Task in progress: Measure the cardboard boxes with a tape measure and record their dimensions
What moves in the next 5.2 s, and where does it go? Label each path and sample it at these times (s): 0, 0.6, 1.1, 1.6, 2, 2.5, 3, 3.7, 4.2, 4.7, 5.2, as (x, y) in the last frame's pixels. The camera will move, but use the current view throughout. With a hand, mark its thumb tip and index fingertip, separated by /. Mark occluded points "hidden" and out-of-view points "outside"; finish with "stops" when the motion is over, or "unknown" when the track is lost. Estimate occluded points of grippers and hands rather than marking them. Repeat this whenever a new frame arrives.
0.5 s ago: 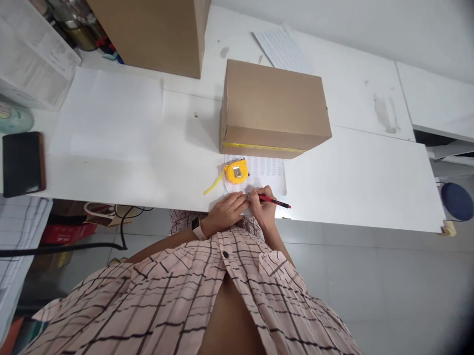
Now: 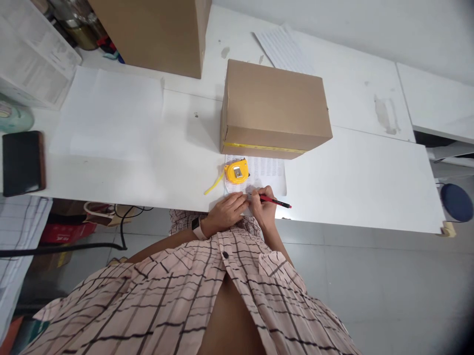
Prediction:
yellow tape measure: (237, 172) (237, 172) (237, 172) (237, 172) (237, 172) (237, 172) (238, 173) (267, 157) (175, 71) (193, 76) (197, 75)
red and black pen: (272, 200) (272, 201) (273, 200) (272, 200) (272, 200) (288, 192) stops
left hand: (245, 215)/(248, 202) (245, 215)/(249, 202) (245, 215)/(249, 202) (245, 214)/(249, 202) (245, 214)/(249, 202) (247, 216)/(249, 204) (237, 184)/(239, 163) (273, 161)/(269, 150) (171, 42)/(181, 60) (194, 56)/(197, 66) (200, 54)/(202, 67)
right hand: (255, 190)/(258, 198) (255, 190)/(259, 198) (256, 190)/(260, 197) (256, 189)/(259, 197) (256, 190)/(260, 198) (287, 184)/(286, 174) (294, 183)/(295, 171) (312, 145)/(301, 162) (343, 83)/(335, 105) (317, 87)/(308, 107) (313, 92)/(320, 106)

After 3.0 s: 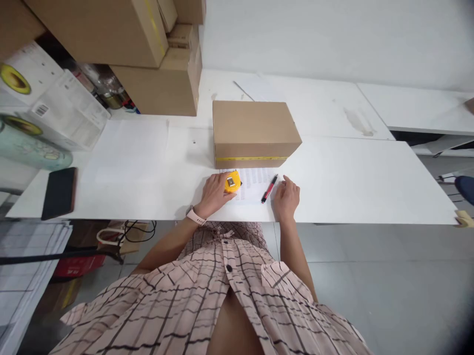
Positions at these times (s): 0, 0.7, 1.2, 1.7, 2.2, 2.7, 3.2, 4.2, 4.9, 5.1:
yellow tape measure: (233, 182) (246, 160) (176, 112) (188, 114) (190, 113) (259, 186) (270, 176) (206, 156) (211, 119) (230, 130)
cardboard box with yellow tape: (254, 134) (254, 134) (254, 134) (254, 134) (254, 134) (254, 134) (254, 134) (251, 133) (252, 119) (253, 116)
left hand: (233, 192)/(232, 174) (247, 161)/(248, 155) (172, 97)/(180, 106) (187, 102)/(191, 108) (191, 101)/(194, 108) (268, 183)/(266, 178) (282, 169)/(274, 169) (215, 156)/(209, 143) (221, 117)/(209, 106) (243, 141)/(231, 121)
right hand: (284, 186)/(283, 176) (276, 146)/(276, 162) (301, 104)/(300, 119) (283, 109)/(282, 124) (282, 112)/(289, 121) (249, 87)/(250, 102) (247, 94)/(255, 108) (301, 111)/(288, 112) (272, 82)/(267, 98) (272, 72)/(266, 95)

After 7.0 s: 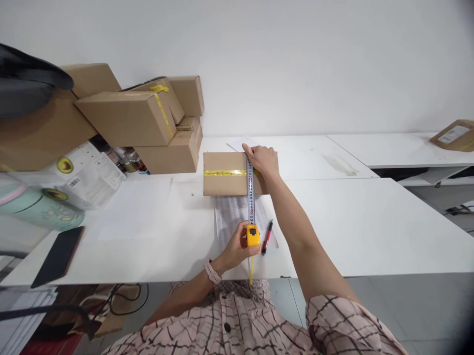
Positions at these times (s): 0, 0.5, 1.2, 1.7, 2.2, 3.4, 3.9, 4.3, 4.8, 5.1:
yellow tape measure: (253, 236) (233, 255) (235, 263) (236, 266) (223, 189) (227, 186) stops
red and black pen: (267, 238) (267, 238) (267, 238) (267, 238) (267, 237) (277, 242) (254, 237) (253, 235) stops
cardboard box with yellow tape: (239, 174) (242, 176) (241, 190) stops
left hand: (261, 248)/(253, 225) (238, 271)/(232, 240) (238, 282)/(235, 247) (240, 285)/(234, 253) (231, 205)/(220, 178) (247, 276)/(257, 255) stops
right hand: (243, 143)/(249, 160) (245, 146)/(250, 159) (279, 176)/(263, 170) (254, 233)/(249, 233) (265, 233)/(271, 224) (276, 243)/(276, 240) (250, 236)/(254, 244) stops

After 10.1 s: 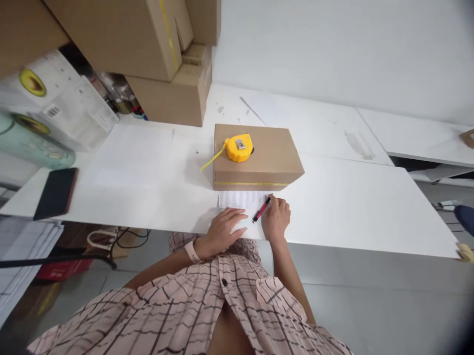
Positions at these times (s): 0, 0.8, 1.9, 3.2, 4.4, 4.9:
yellow tape measure: (239, 148) (252, 173) (197, 138) (193, 131) (189, 133) (218, 206)
left hand: (247, 226)/(248, 218) (256, 169)/(250, 149) (195, 125)/(192, 126) (191, 117)/(189, 123) (187, 120)/(187, 125) (223, 208)/(228, 186)
right hand: (273, 208)/(269, 196) (295, 175)/(275, 172) (287, 143)/(284, 149) (285, 144)/(284, 153) (283, 144)/(284, 152) (287, 111)/(282, 120)

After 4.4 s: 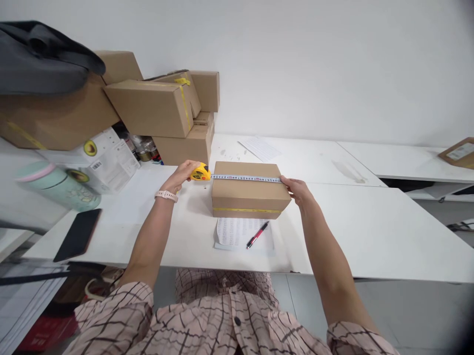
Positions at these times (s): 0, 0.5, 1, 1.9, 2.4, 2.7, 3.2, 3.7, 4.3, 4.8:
yellow tape measure: (200, 173) (229, 235) (266, 247) (261, 223) (215, 213) (217, 184) (258, 236) (264, 240) (264, 238) (245, 241)
cardboard box with yellow tape: (250, 190) (250, 190) (250, 190) (250, 190) (253, 195) (255, 183) (246, 180) stops
left hand: (201, 164)/(200, 168) (234, 233)/(237, 214) (273, 242)/(270, 231) (265, 219)/(262, 210) (220, 212)/(215, 201) (222, 183)/(216, 174) (266, 241)/(258, 220) (272, 241)/(264, 227) (271, 242)/(260, 224) (251, 249)/(241, 221)
right hand: (279, 177)/(281, 183) (277, 153)/(274, 159) (251, 160)/(254, 168) (269, 144)/(261, 153) (293, 191)/(281, 182) (285, 167)/(283, 165) (270, 157)/(263, 158) (267, 149)/(262, 165) (260, 151)/(260, 162) (265, 150)/(259, 162)

